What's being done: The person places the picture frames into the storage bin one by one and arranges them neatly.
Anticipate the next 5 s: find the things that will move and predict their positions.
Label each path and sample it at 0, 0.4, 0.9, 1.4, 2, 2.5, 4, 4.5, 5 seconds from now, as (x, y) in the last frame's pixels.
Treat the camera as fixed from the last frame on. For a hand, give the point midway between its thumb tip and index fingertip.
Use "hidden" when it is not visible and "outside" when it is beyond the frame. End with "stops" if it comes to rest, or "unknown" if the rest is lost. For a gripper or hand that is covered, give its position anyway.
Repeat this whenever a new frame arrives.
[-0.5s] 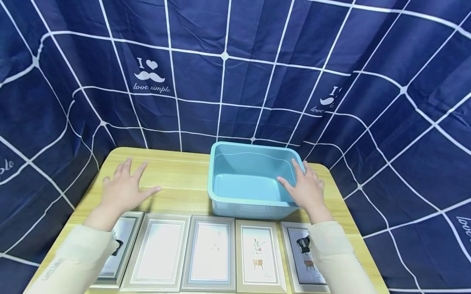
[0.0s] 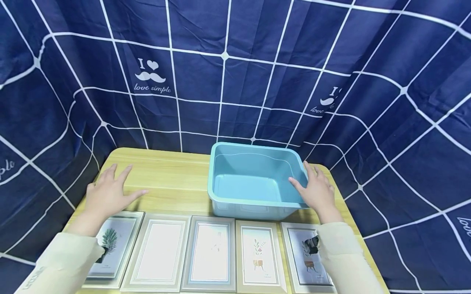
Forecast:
light blue picture frame with green leaf print: (110, 249) (110, 249) (110, 249) (110, 249) (110, 249) (106, 244) (97, 235) (95, 232) (95, 223)
left hand: (143, 178) (130, 182) (113, 192) (104, 205) (102, 212) (101, 214) (96, 200) (91, 195) (81, 190)
right hand: (307, 169) (312, 173) (315, 177) (319, 181) stops

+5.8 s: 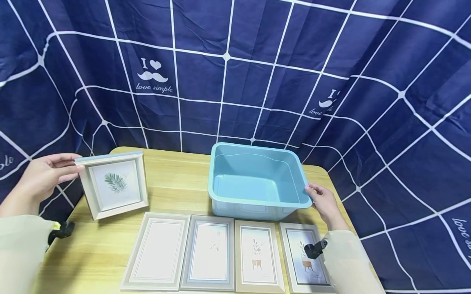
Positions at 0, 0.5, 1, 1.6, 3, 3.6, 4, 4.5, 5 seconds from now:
light blue picture frame with green leaf print: (115, 186) (130, 162) (145, 146) (173, 124) (228, 144) (226, 154) (224, 160) (221, 163) (218, 164)
left hand: (86, 164) (98, 143) (117, 129) (148, 110) (216, 133) (219, 149) (220, 159) (222, 169) (223, 175)

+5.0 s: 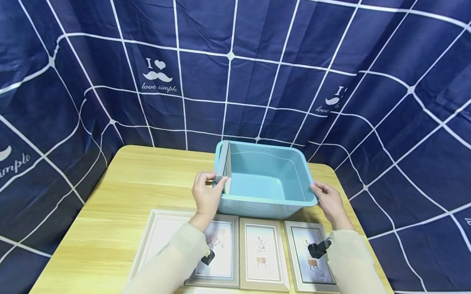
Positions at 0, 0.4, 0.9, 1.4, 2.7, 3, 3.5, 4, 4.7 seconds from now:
left hand: (228, 177) (228, 180) (228, 183) (229, 184) (220, 184) (208, 188) (181, 195) (164, 203) (160, 215)

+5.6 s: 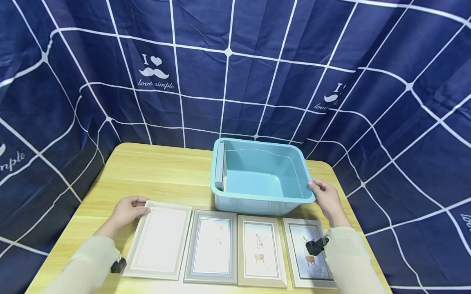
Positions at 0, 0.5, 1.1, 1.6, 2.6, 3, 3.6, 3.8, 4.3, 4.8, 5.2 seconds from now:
cream picture frame with potted plant print: (160, 239) (156, 233) (154, 232) (150, 225) (139, 180) (136, 149) (144, 107) (154, 101) (190, 102) (221, 112) (239, 128)
left hand: (154, 207) (153, 196) (151, 195) (145, 191) (119, 151) (111, 127) (128, 97) (140, 94) (182, 93) (215, 103) (233, 120)

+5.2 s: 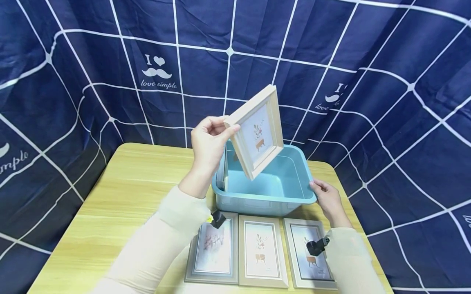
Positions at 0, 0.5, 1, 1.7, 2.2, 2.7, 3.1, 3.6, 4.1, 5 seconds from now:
cream picture frame with potted plant print: (257, 133) (253, 153) (247, 160) (237, 163) (231, 163) stops
left hand: (240, 123) (244, 149) (242, 163) (238, 175) (237, 177) (236, 179) stops

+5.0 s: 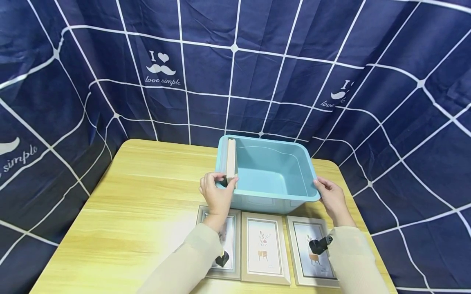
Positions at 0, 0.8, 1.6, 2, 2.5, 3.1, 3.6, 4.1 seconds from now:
gray picture frame with flower bouquet print: (227, 242) (227, 242) (227, 242) (227, 242) (218, 239) (206, 250) (199, 251) (192, 259)
left hand: (237, 177) (224, 181) (209, 205) (209, 212) (208, 212) (206, 208) (206, 204) (206, 201)

